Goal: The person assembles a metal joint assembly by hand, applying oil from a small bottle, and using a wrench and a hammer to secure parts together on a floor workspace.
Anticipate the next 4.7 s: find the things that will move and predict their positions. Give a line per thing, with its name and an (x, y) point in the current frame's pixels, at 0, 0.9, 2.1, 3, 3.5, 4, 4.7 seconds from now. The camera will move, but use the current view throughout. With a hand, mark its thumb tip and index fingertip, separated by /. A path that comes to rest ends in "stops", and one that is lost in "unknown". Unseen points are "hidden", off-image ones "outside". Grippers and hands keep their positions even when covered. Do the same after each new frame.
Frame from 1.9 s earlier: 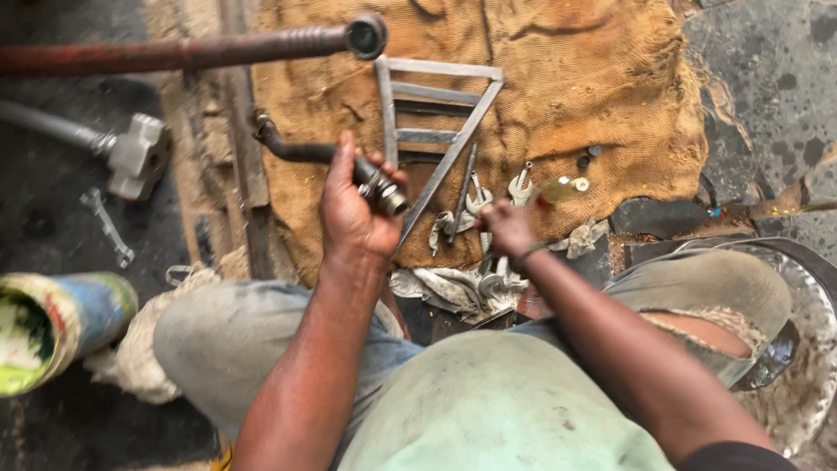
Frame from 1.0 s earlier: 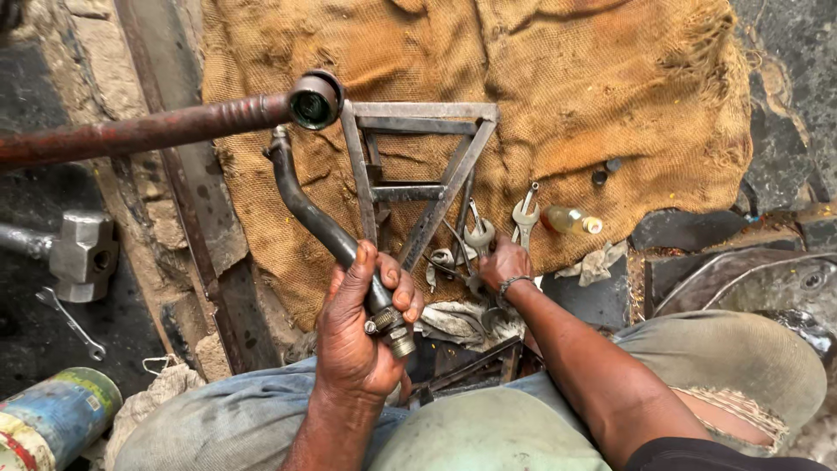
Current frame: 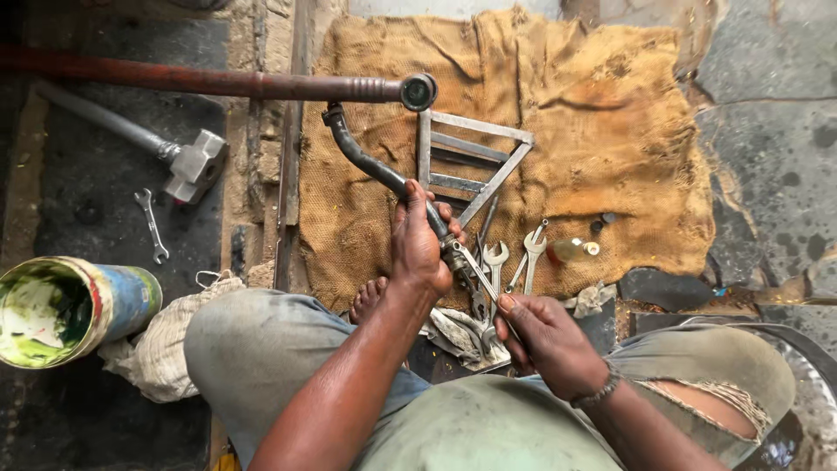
black rubber hose with metal fittings: (386, 175) (372, 169) (456, 135) (367, 92) (346, 103) (338, 118) (306, 106)
small slim ring spanner: (487, 283) (487, 271) (527, 205) (450, 219) (489, 169) (465, 275) (488, 247)
left hand: (411, 185)/(427, 197) (395, 188)/(428, 199) (475, 206)/(490, 216) (410, 168)/(433, 185) (395, 170)/(428, 180) (373, 168)/(411, 175) (372, 174)/(413, 174)
right hand: (505, 298)/(503, 335) (510, 288)/(520, 322) (520, 194)/(522, 194) (463, 252)/(443, 231) (506, 154)/(502, 168) (464, 330)/(437, 314) (506, 253)/(493, 256)

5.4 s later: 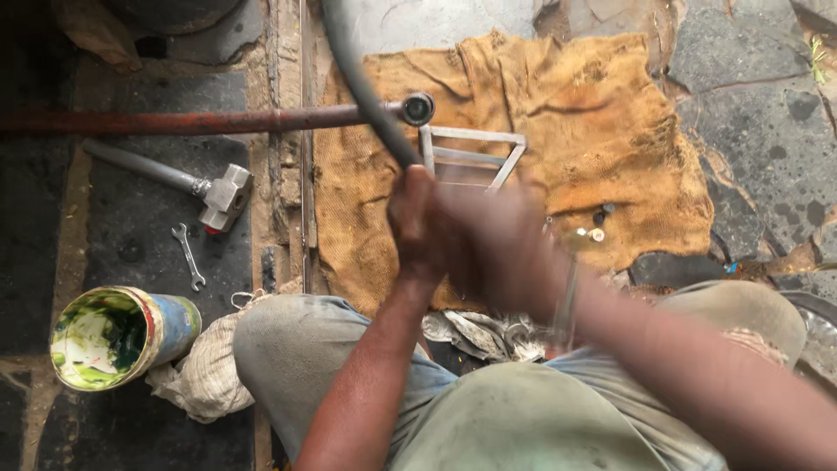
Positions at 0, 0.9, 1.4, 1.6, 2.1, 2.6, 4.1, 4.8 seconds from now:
black rubber hose with metal fittings: (371, 105) (418, 124) (314, 170) (337, 144) (407, 108) (356, 116) (417, 224) (408, 241)
small slim ring spanner: hidden (502, 210) (417, 246) (474, 234) (467, 288) (454, 380) hidden hidden
large double open-ended wrench: (543, 271) (543, 271) (543, 271) (543, 271) (543, 271) (543, 271) (543, 271) (545, 230)
metal hose clamp: hidden hidden (391, 218) (421, 228) hidden hidden (448, 192) (451, 197)
left hand: (415, 176)/(427, 192) (438, 185)/(464, 209) (315, 171)/(360, 177) (347, 161)/(394, 173) (435, 166)/(457, 188) (411, 169)/(433, 184) (435, 219)/(432, 191) (437, 222)/(437, 195)
right hand: (434, 224)/(438, 200) (513, 89)/(495, 102) (457, 328)/(439, 291) (542, 211)/(521, 192) (387, 291)/(388, 278) (404, 378)/(424, 346) (503, 281)/(514, 280) (533, 311)/(536, 302)

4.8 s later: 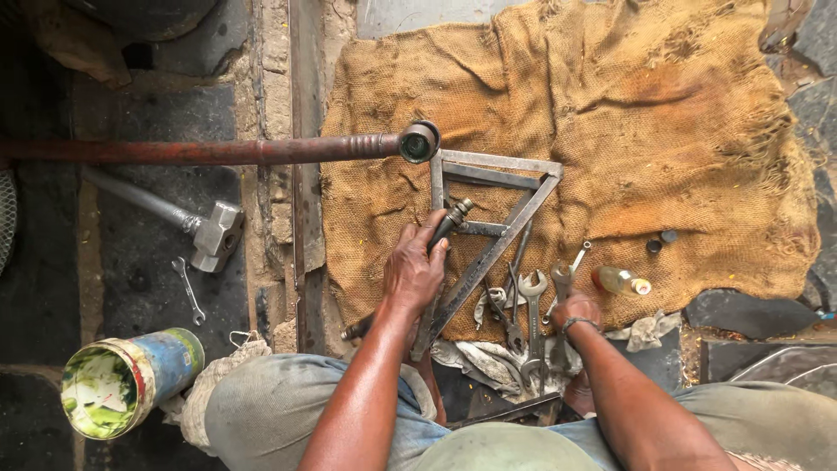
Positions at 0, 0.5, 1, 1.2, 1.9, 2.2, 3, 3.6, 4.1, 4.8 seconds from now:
black rubber hose with metal fittings: (408, 268) (404, 276) (405, 274) (407, 276) (408, 278) (408, 280) (405, 277) (408, 274) (406, 270) (452, 343)
large double open-ended wrench: (565, 304) (541, 282) (507, 312) (511, 304) (508, 263) (495, 282) (483, 268) (530, 250) (536, 252) (532, 305)
metal hose clamp: (458, 213) (451, 210) (449, 205) (450, 205) (450, 207) (453, 207) (452, 204) (452, 202) (446, 204) (525, 248)
left hand: (442, 244)/(440, 211) (437, 245)/(435, 206) (434, 238)/(433, 200) (435, 237)/(434, 201) (438, 238)/(435, 205) (436, 238)/(435, 203) (431, 234)/(431, 200) (433, 233)/(433, 199) (431, 236)/(430, 198) (498, 280)/(509, 236)
right hand: (557, 308)/(562, 296) (540, 268)/(543, 250) (514, 298)/(510, 271) (514, 292)/(515, 255) (518, 272)/(511, 243) (501, 276)/(492, 247) (514, 283)/(501, 243) (532, 271)/(529, 233) (536, 278)/(534, 262) (528, 273)/(519, 220)

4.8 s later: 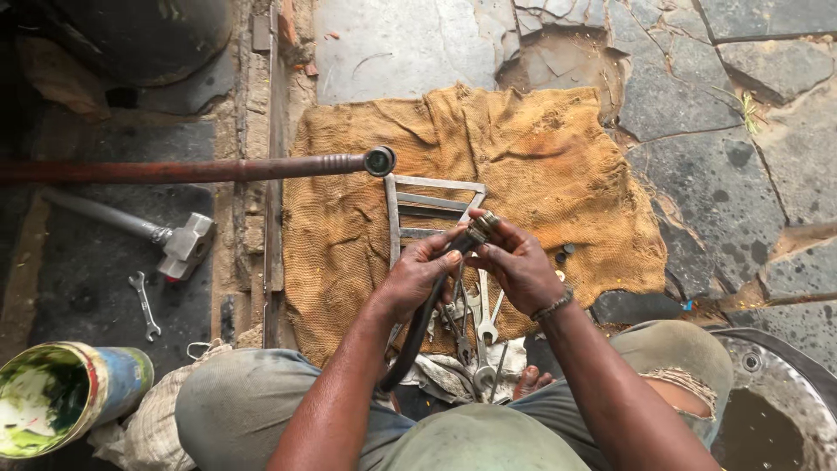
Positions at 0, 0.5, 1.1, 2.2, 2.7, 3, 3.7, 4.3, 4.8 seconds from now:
black rubber hose with metal fittings: (422, 314) (432, 317) (428, 316) (424, 285) (406, 288) (397, 281) (379, 284) (374, 281) (372, 291)
metal hose clamp: (477, 232) (484, 238) (495, 238) (524, 242) (528, 256) (524, 256) (511, 296) hidden hidden
metal pliers: (459, 334) (459, 334) (459, 334) (459, 334) (459, 334) (459, 334) (459, 334) (459, 334) (475, 319)
left hand: (458, 256)/(465, 230) (465, 263)/(475, 241) (477, 275)/(481, 242) (463, 278)/(472, 251) (453, 277)/(457, 249) (440, 268)/(443, 239) (414, 269)/(411, 247) (406, 269)/(398, 259) (407, 277)/(400, 269)
right hand: (480, 246)/(472, 214) (489, 251)/(485, 239) (501, 254)/(501, 235) (537, 254)/(525, 236) (531, 268)/(534, 240) (528, 269)/(529, 241) (515, 307)/(513, 295) (488, 314)/(491, 311) (477, 328)/(483, 325)

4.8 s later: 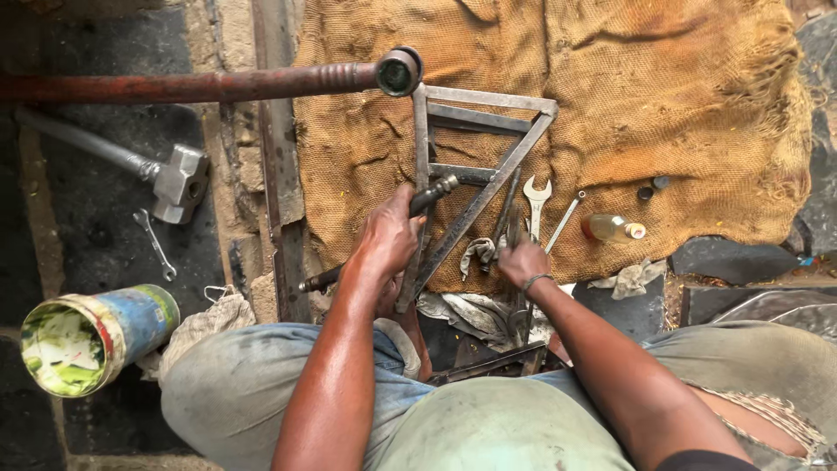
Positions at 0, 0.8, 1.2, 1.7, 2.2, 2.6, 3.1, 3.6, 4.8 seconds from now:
black rubber hose with metal fittings: (379, 235) (372, 228) (385, 214) (384, 212) (374, 224) (374, 232) (376, 224) (370, 206) (369, 182)
metal pliers: (504, 251) (481, 240) (484, 248) (495, 266) (543, 255) (492, 263) (471, 277) (449, 273) (452, 244)
left hand: (421, 217)/(412, 205) (412, 208)/(414, 184) (417, 208)/(423, 178) (409, 210)/(422, 168) (392, 223)/(407, 211) (394, 233)/(405, 227) (405, 233)/(409, 220) (385, 205)/(339, 203) (384, 175)/(372, 177)
right hand: (506, 252)/(513, 247) (521, 230)/(522, 222) (507, 242)/(498, 218) (505, 255)/(514, 263) (566, 271)/(577, 265) (528, 260)/(539, 252) (508, 262)/(515, 252) (489, 278)/(492, 268) (459, 261)/(468, 269)

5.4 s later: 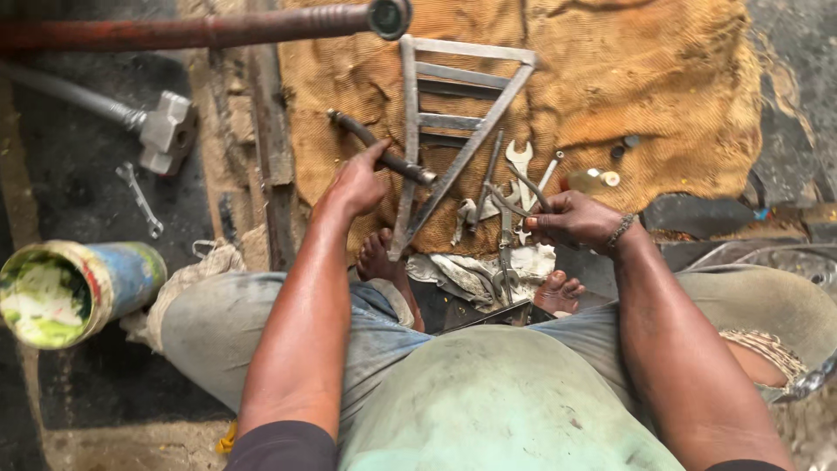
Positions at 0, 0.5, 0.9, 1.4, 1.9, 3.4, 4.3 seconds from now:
black rubber hose with metal fittings: (379, 149) (377, 139) (378, 152) (370, 183) (374, 189) (374, 181) (375, 188)
large double open-ended wrench: (523, 190) (523, 190) (530, 186) (536, 132) (503, 157) (519, 155) outside
metal pliers: (523, 200) (505, 195) (501, 185) stops
left hand: (383, 176)/(386, 140) (376, 154)/(380, 140) (394, 148)/(396, 144) (407, 142)/(405, 138) (413, 136)/(409, 135) (413, 147)/(408, 138) (405, 140)/(403, 151)
right hand: (526, 219)/(528, 230) (520, 210)/(523, 201) (522, 219)/(527, 212) (548, 194)/(545, 175) (523, 182)/(516, 180) (521, 187)/(506, 171) (576, 142)/(567, 125)

